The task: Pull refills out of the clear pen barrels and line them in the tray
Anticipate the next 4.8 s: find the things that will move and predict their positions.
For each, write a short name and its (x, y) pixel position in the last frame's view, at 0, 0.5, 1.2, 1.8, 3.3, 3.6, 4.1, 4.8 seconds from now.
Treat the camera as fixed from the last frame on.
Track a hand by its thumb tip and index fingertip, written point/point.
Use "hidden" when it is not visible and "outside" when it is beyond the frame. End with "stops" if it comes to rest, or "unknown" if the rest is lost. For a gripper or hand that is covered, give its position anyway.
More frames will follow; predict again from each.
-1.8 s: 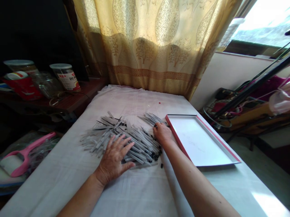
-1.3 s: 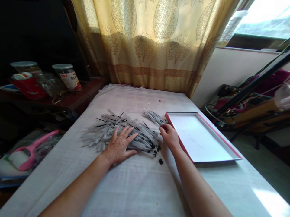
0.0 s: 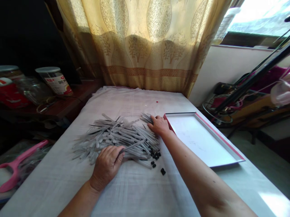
clear pen barrel: (132, 146) (134, 147) (141, 157) (140, 158) (139, 158) stops
left hand: (123, 153)/(125, 149) (124, 154)/(126, 149) (128, 162)/(131, 156) (128, 162)/(126, 161) (125, 161)/(125, 157) (126, 162)/(125, 156) (125, 160)/(124, 158) (125, 161)/(124, 159)
right hand: (149, 124)/(151, 118) (162, 136)/(162, 129) (155, 152)/(153, 163) (155, 156)/(151, 155) (156, 155)/(153, 157) (156, 155)/(153, 154) (159, 153)/(156, 150) (157, 157)/(152, 153)

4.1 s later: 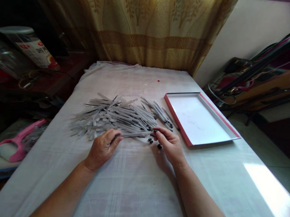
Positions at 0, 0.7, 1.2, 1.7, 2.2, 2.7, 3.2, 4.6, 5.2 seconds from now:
clear pen barrel: (135, 134) (135, 134) (112, 121) (133, 132) (136, 138) (138, 125) (161, 115) hidden hidden
left hand: (121, 137)/(121, 136) (121, 138)/(121, 136) (101, 125)/(101, 124) (119, 136)/(118, 134) (122, 140)/(119, 142) (118, 136)/(120, 131) (126, 141)/(128, 133) (118, 136)/(120, 132) (112, 132)/(114, 132)
right hand: (157, 131)/(153, 128) (154, 135)/(150, 131) (167, 125)/(167, 126) (155, 130)/(154, 130) (152, 134)/(151, 144) (152, 129)/(149, 126) (167, 125)/(166, 121) (154, 131)/(151, 138) (151, 135)/(146, 132)

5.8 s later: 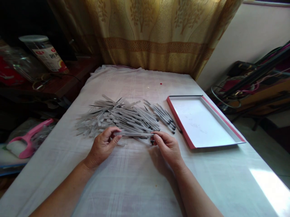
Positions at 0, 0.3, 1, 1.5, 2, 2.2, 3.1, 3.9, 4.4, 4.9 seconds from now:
clear pen barrel: (135, 134) (135, 134) (135, 136) (129, 129) (135, 134) (135, 134) (115, 121) (136, 135) (135, 136) (142, 121)
left hand: (120, 135)/(119, 132) (122, 137)/(120, 133) (119, 134)/(115, 146) (115, 130)/(113, 142) (120, 135)/(117, 144) (120, 135)/(117, 144) (101, 124)/(102, 129) (121, 136)/(121, 136) (118, 135)/(113, 141) (115, 132)/(114, 129)
right hand: (154, 135)/(150, 134) (154, 135)/(150, 132) (155, 136)/(152, 132) (159, 129)/(157, 126) (168, 118)/(162, 118) (165, 121)/(158, 124) (171, 123)/(170, 126) (155, 130)/(150, 143) (153, 133)/(152, 139) (154, 128)/(151, 125)

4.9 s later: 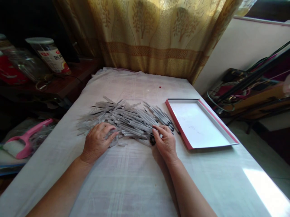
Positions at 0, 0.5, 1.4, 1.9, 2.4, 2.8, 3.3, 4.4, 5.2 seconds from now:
clear pen barrel: (143, 122) (165, 122) hidden hidden hidden hidden hidden hidden hidden
clear pen barrel: hidden hidden (136, 136) (137, 136) (136, 136) (135, 136) (137, 137) (139, 138) (115, 121)
left hand: (117, 132)/(115, 129) (116, 132)/(117, 130) (121, 137)/(122, 133) (122, 138)/(122, 134) (121, 137)/(121, 136) (122, 137)/(121, 132) (123, 139)/(123, 137) (124, 139)/(124, 141) (101, 125)/(101, 126)
right hand: (154, 129)/(151, 126) (172, 132)/(171, 130) (153, 137)/(150, 134) (154, 135)/(153, 136) (153, 135)/(152, 136) (153, 135)/(153, 136) (153, 136)/(153, 136) (158, 134)/(154, 140) (159, 129)/(157, 136)

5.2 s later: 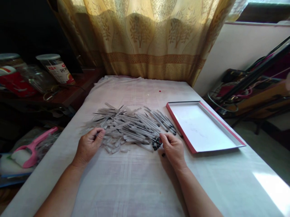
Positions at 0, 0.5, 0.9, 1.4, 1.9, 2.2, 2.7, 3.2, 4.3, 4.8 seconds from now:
clear pen barrel: (116, 127) (139, 140) (155, 129) (138, 133) (155, 123) (160, 123) hidden hidden hidden hidden
left hand: (103, 132)/(104, 133) (125, 144)/(124, 142) (113, 135)/(112, 147) (119, 138)/(117, 135) (119, 139)/(118, 135) (118, 138)/(119, 136) (121, 139)/(120, 129) (123, 143)/(123, 139) (127, 148)/(128, 137) (126, 145)/(125, 140)
right hand: (160, 133)/(159, 141) (158, 136)/(154, 148) (168, 135)/(164, 136) (150, 138)/(146, 135) (163, 130)/(161, 127) (167, 131)/(167, 131) (156, 143)/(153, 143) (157, 138)/(156, 143) (158, 138)/(157, 138) (157, 139)/(155, 138)

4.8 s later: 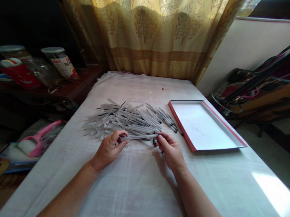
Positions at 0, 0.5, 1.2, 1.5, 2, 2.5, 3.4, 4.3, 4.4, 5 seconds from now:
clear pen barrel: (141, 137) (140, 137) (136, 136) (138, 137) (116, 124) (138, 135) (141, 120) (159, 117) stops
left hand: (128, 140)/(127, 134) (126, 137)/(124, 140) (122, 133)/(116, 146) (123, 135)/(116, 147) (104, 124)/(100, 134) (123, 135)/(118, 146) (124, 133)/(121, 132) (118, 131)/(120, 129) (118, 131)/(120, 129) (120, 132)/(122, 128)
right hand: (157, 135)/(156, 134) (156, 137)/(156, 134) (156, 141)/(154, 140) (157, 138)/(154, 134) (165, 130)/(163, 131) (159, 132)/(154, 140) (149, 122)/(148, 124) (167, 123)/(165, 122) (169, 124)/(168, 124) (167, 127)/(165, 125)

